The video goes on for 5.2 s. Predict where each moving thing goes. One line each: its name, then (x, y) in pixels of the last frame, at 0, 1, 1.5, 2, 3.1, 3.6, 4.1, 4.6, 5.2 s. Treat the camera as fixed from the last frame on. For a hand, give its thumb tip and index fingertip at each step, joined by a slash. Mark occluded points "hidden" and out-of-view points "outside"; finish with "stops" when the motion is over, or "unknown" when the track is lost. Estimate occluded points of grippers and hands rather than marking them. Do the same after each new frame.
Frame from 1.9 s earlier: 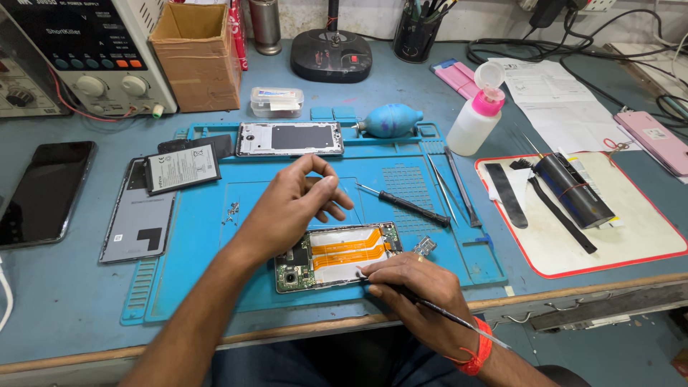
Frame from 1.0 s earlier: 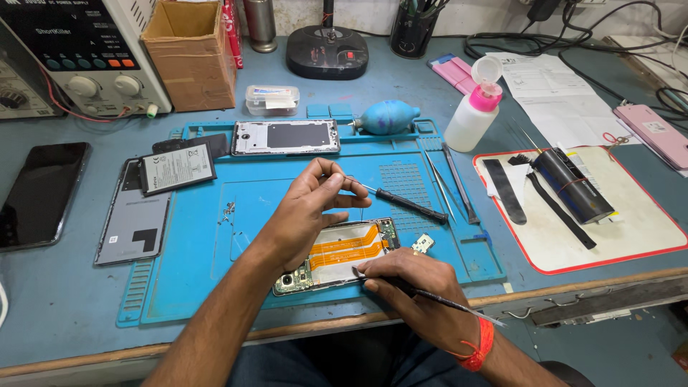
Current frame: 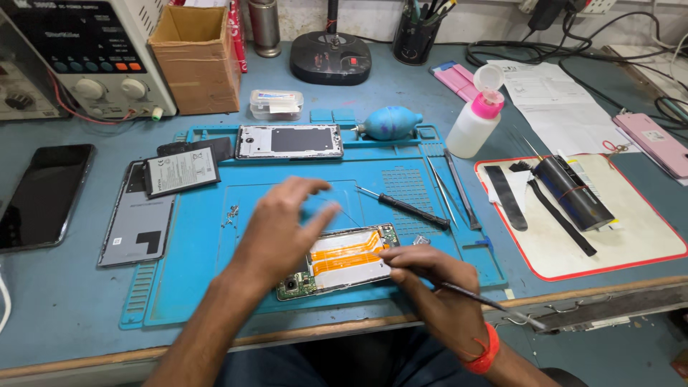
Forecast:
thin metal pry tool: (462, 291) (421, 251) (419, 261) (431, 243) (401, 239) (405, 249) (396, 235) (427, 258) (409, 247)
small phone module with white wire: (421, 242) (421, 242) (421, 242) (421, 242) (421, 242) (421, 242) (421, 242) (408, 275) (407, 275)
black precision screwdriver: (406, 207) (406, 207) (406, 207) (406, 207) (406, 207) (406, 207) (406, 207) (387, 216) (382, 214)
left hand: (336, 207)/(327, 189) (339, 234)/(347, 233) (341, 235)/(346, 232) (337, 236)/(344, 227) (345, 265)/(349, 224) stops
right hand: (395, 272)/(393, 262) (396, 236)/(400, 232) (403, 242)/(407, 236) (393, 231)/(393, 222) (402, 238)/(386, 236) (390, 242)/(385, 232) (394, 244)/(384, 238) (407, 268)/(396, 255) (400, 262)/(399, 256)

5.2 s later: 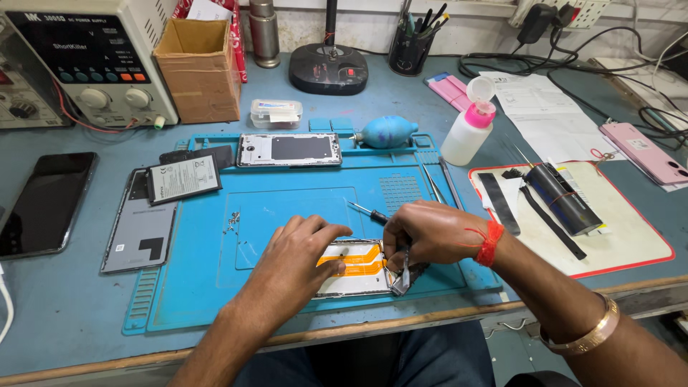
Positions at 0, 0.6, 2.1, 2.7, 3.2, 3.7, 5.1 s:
thin metal pry tool: (406, 253) (403, 258) (448, 242) (429, 214) (353, 231) (404, 232) (452, 270)
small phone module with white wire: (405, 279) (402, 280) (411, 226) (388, 166) (323, 202) (294, 184) (279, 188)
black precision screwdriver: (382, 219) (376, 226) (395, 229) stops
left hand: (343, 269)/(351, 230) (342, 270)/(348, 233) (353, 244)/(349, 238) (328, 227)/(320, 203) (310, 205)/(312, 201) (277, 180)/(275, 173) (315, 268)/(309, 213)
right hand: (397, 268)/(396, 261) (381, 268)/(371, 265) (410, 241)/(416, 222) (382, 182)/(392, 153) (322, 215)/(330, 196) (363, 209)/(375, 192) (414, 241)/(414, 230)

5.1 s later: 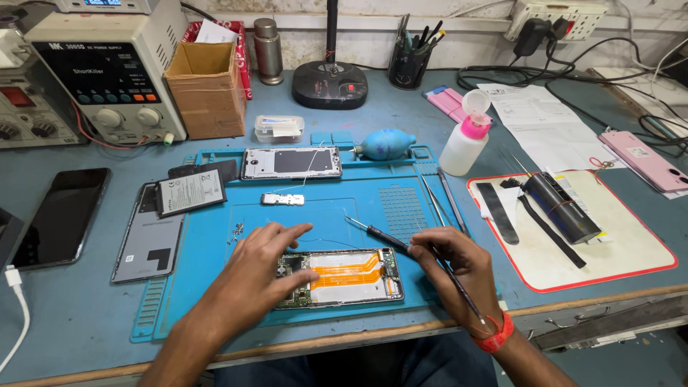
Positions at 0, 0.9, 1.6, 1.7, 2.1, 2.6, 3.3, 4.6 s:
thin metal pry tool: (454, 279) (426, 315) (424, 316) (423, 316) (423, 317) (425, 318) (448, 297) (413, 254)
left hand: (317, 278)/(312, 224) (353, 246)/(350, 246) (371, 238)/(361, 239) (373, 236)/(361, 237) (373, 240)/(366, 240) (361, 229)/(356, 225) (318, 321)/(316, 234) (363, 323)/(373, 262)
right hand: (415, 250)/(416, 240) (385, 281)/(391, 274) (383, 283)/(389, 274) (383, 283)/(388, 275) (383, 282)/(388, 275) (387, 279)/(389, 269) (420, 251)/(412, 239) (477, 284)/(479, 268)

